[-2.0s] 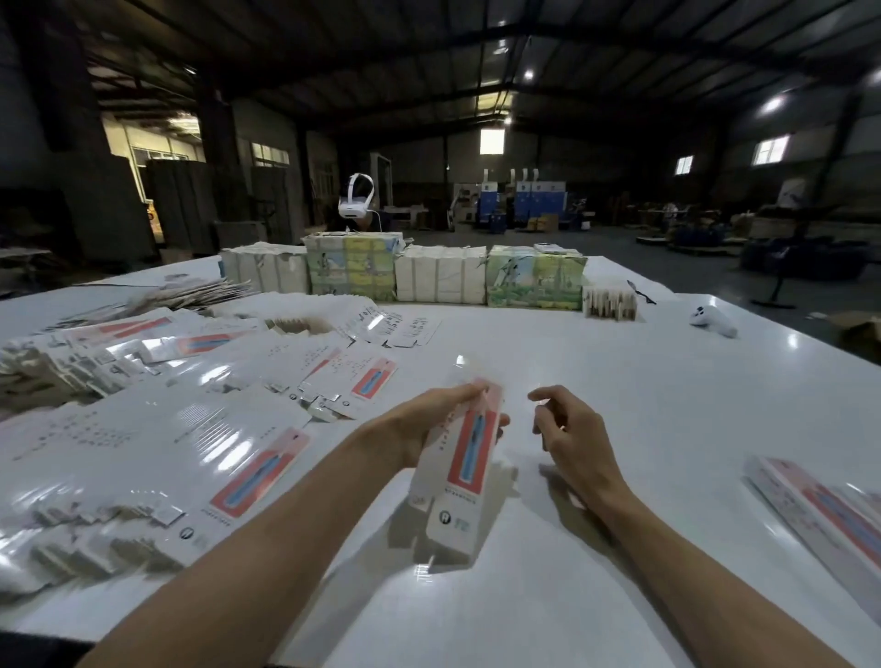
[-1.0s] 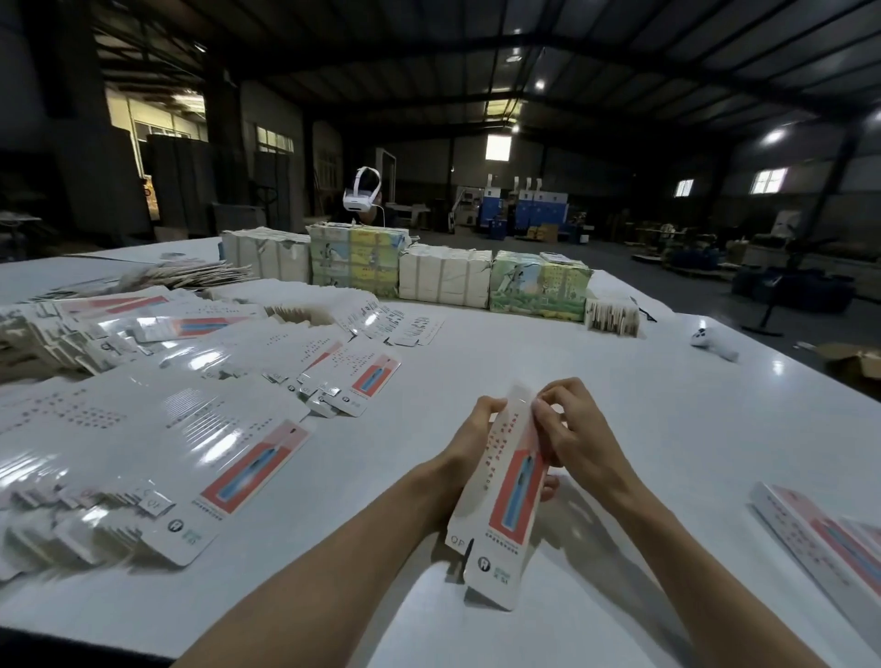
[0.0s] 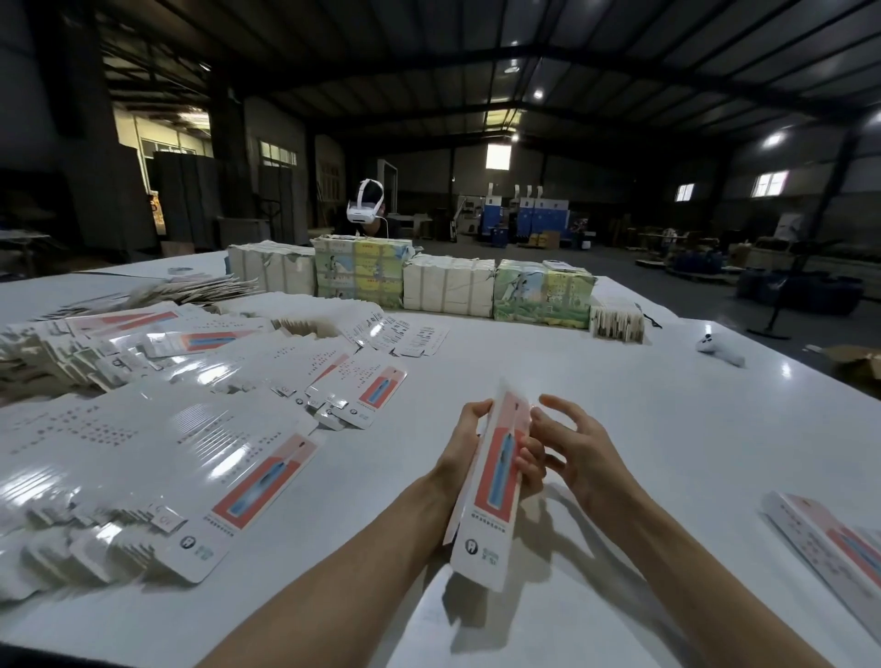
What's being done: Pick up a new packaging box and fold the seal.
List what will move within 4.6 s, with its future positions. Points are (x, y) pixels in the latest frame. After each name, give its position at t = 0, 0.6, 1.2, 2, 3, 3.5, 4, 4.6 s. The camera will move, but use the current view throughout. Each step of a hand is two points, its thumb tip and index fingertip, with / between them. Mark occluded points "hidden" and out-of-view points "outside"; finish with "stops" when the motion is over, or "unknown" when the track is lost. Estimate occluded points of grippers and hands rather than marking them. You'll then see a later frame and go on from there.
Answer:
white and red toothbrush packaging box: (493, 482) (511, 482) (557, 480) (552, 501) (559, 517) (561, 521) (550, 513) (543, 511)
left hand: (509, 404)/(532, 444) (506, 401)/(543, 443) (579, 462)/(522, 382) (573, 479)/(538, 409) (572, 497)/(547, 421) (575, 503)/(557, 415) (570, 487)/(548, 412) (569, 481)/(540, 415)
right hand: (529, 415)/(533, 402) (542, 406)/(552, 400) (553, 407)/(554, 388) (575, 403)/(567, 403) (563, 415)/(555, 424) (571, 426)/(559, 424) (562, 424)/(549, 414) (558, 423)/(550, 421)

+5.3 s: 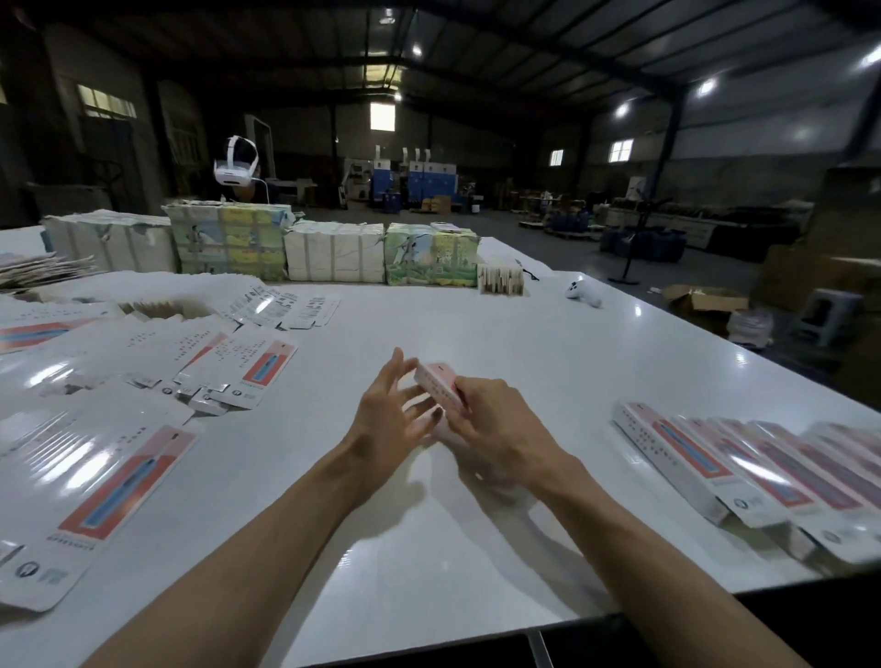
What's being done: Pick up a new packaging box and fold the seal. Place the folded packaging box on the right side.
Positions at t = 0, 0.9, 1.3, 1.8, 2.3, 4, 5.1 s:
white and red toothbrush packaging box: (461, 410) (656, 458) stops
white and red toothbrush packaging box: (96, 500) (96, 500) (96, 500) (96, 500) (66, 497) (418, 438) (437, 419)
left hand: (409, 352)/(429, 362) (442, 403)/(458, 394) (371, 381)/(372, 372) (177, 460)/(87, 408) (161, 443)/(94, 414) (418, 359)/(458, 396) unknown
right hand: (447, 408)/(456, 407) (541, 394)/(549, 389) (426, 401)/(423, 396) (425, 401)/(415, 390) (429, 406)/(415, 401) (448, 354)/(435, 377) (449, 344)/(451, 335)

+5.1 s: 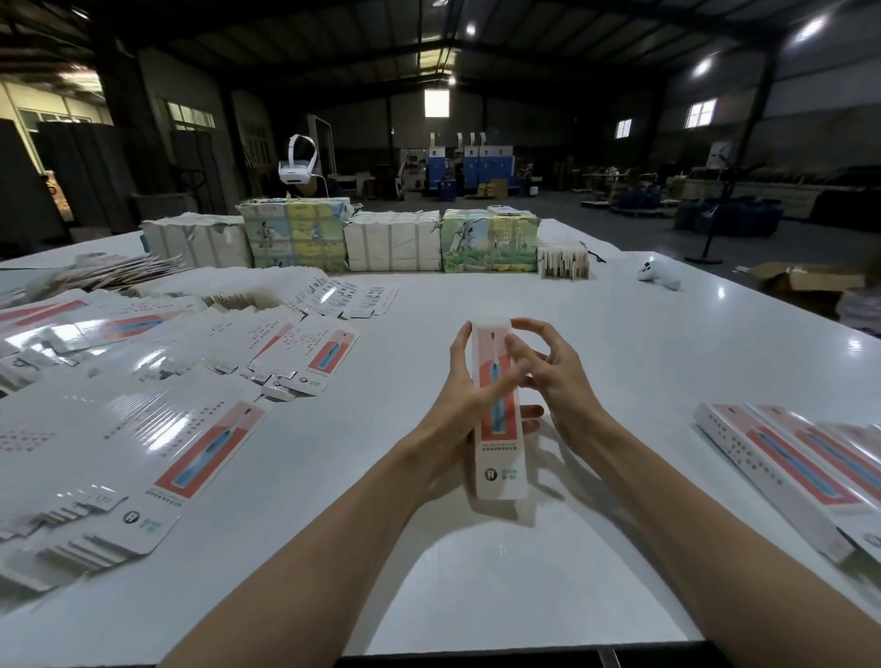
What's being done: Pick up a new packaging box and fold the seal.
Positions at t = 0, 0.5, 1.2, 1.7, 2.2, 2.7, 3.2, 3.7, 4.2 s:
white and red toothbrush packaging box: (498, 410) (494, 426) (491, 434) (490, 438) (493, 439) (491, 436) (488, 437) (492, 435) (474, 405)
right hand: (510, 331)/(512, 322) (503, 352)/(502, 346) (527, 351)/(517, 344) (525, 350)/(519, 353) (529, 354)/(513, 353) (507, 352)/(499, 344) (507, 354)/(500, 347) (509, 352)/(500, 347) (455, 403)/(471, 380)

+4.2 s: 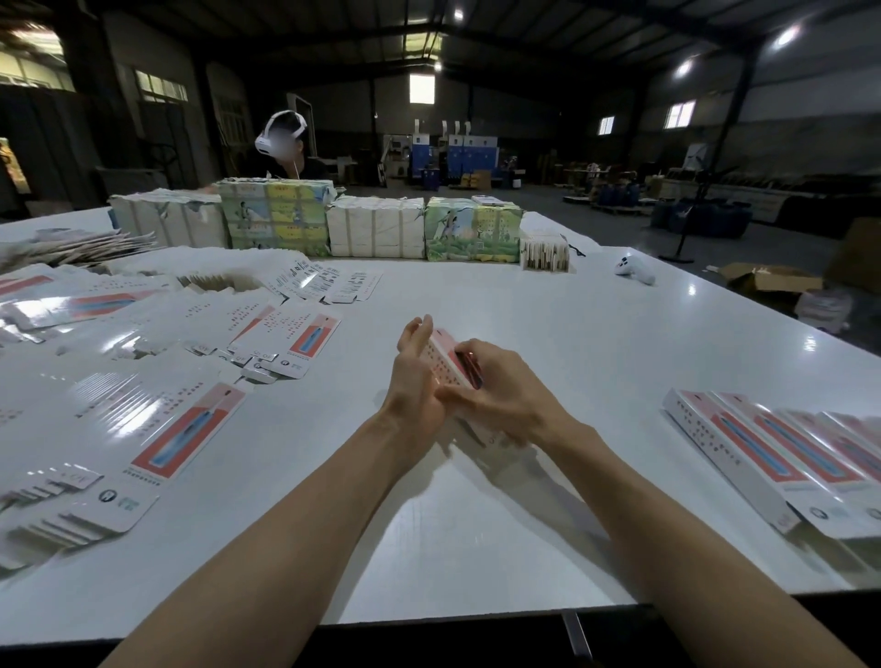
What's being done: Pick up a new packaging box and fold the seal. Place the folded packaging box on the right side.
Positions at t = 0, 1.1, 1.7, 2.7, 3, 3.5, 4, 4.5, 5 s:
white and red toothbrush packaging box: (461, 381) (703, 433) stops
white and red toothbrush packaging box: (158, 446) (158, 446) (158, 446) (287, 382) (429, 408) (452, 419) (452, 416) (437, 397) (461, 395)
left hand: (436, 320)/(448, 334) (468, 369)/(484, 361) (289, 379)/(257, 349) (326, 330)/(309, 343) (428, 335)/(454, 367) (439, 336)/(477, 375) (453, 339)/(494, 379) (441, 329)/(469, 360) (430, 328)/(431, 305)
right hand: (438, 386)/(453, 365) (534, 348)/(538, 346) (482, 367)/(469, 366) (479, 361)/(464, 347) (482, 334)/(475, 316) (470, 343)/(476, 347) (481, 334)/(478, 351) (465, 335)/(468, 324) (469, 324)/(476, 303)

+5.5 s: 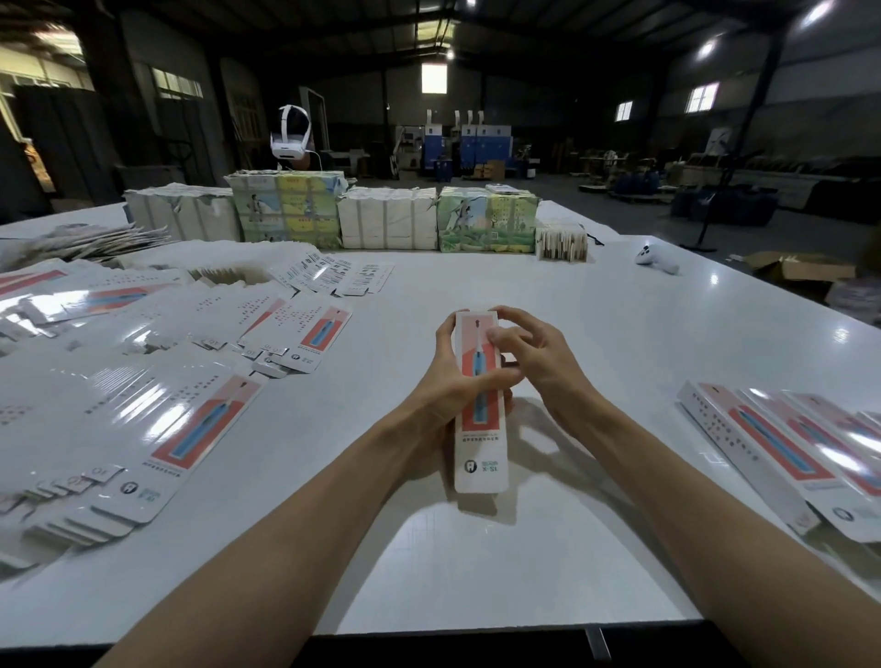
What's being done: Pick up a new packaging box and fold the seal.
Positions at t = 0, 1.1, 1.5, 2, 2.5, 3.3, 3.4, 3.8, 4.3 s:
white and red toothbrush packaging box: (480, 399) (478, 416) (481, 418) (481, 418) (470, 412) (488, 388) (490, 382) (641, 403) (797, 468)
left hand: (522, 372)/(469, 314) (522, 397)/(497, 336) (523, 399)/(493, 331) (525, 401)/(499, 321) (514, 390)/(478, 325) (444, 310)/(488, 336) (450, 307)/(492, 320) (483, 329)/(514, 351) (514, 361)/(528, 361)
right hand: (491, 324)/(487, 312) (520, 326)/(504, 327) (515, 325)/(509, 329) (521, 332)/(509, 333) (501, 333)/(494, 329) (448, 380)/(476, 369) (462, 383)/(483, 363) (595, 406)/(611, 384) (710, 427)/(720, 401)

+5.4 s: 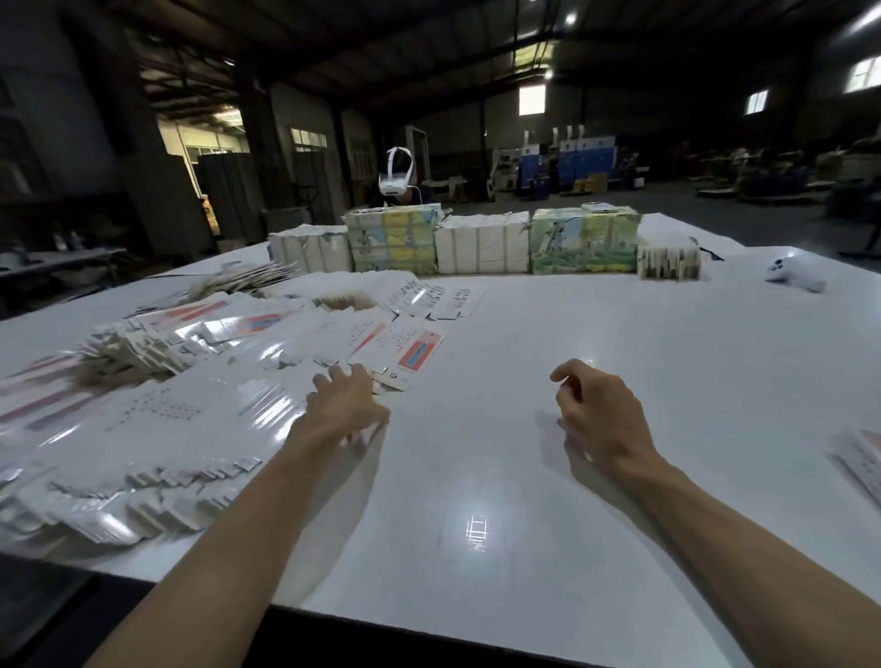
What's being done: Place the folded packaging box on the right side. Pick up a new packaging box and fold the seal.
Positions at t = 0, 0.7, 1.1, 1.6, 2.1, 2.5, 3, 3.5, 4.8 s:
white and red toothbrush packaging box: (319, 438) (289, 438) (294, 417) (478, 395) (554, 428) (552, 435) (550, 433) (541, 422) (563, 424)
left hand: (389, 407)/(358, 379) (337, 407)/(295, 390) (341, 382)/(321, 387) (489, 336)/(512, 364) (537, 347)/(575, 386) (550, 353)/(590, 396) (563, 356)/(597, 393) (565, 348)/(587, 393) (610, 402)/(557, 333)
right hand: (573, 389)/(555, 381) (574, 392)/(556, 388) (574, 390)/(553, 383) (594, 364)/(577, 355) (574, 353)/(569, 336) (580, 350)/(582, 356) (589, 347)/(586, 376) (590, 337)/(580, 343) (582, 347)/(580, 332)

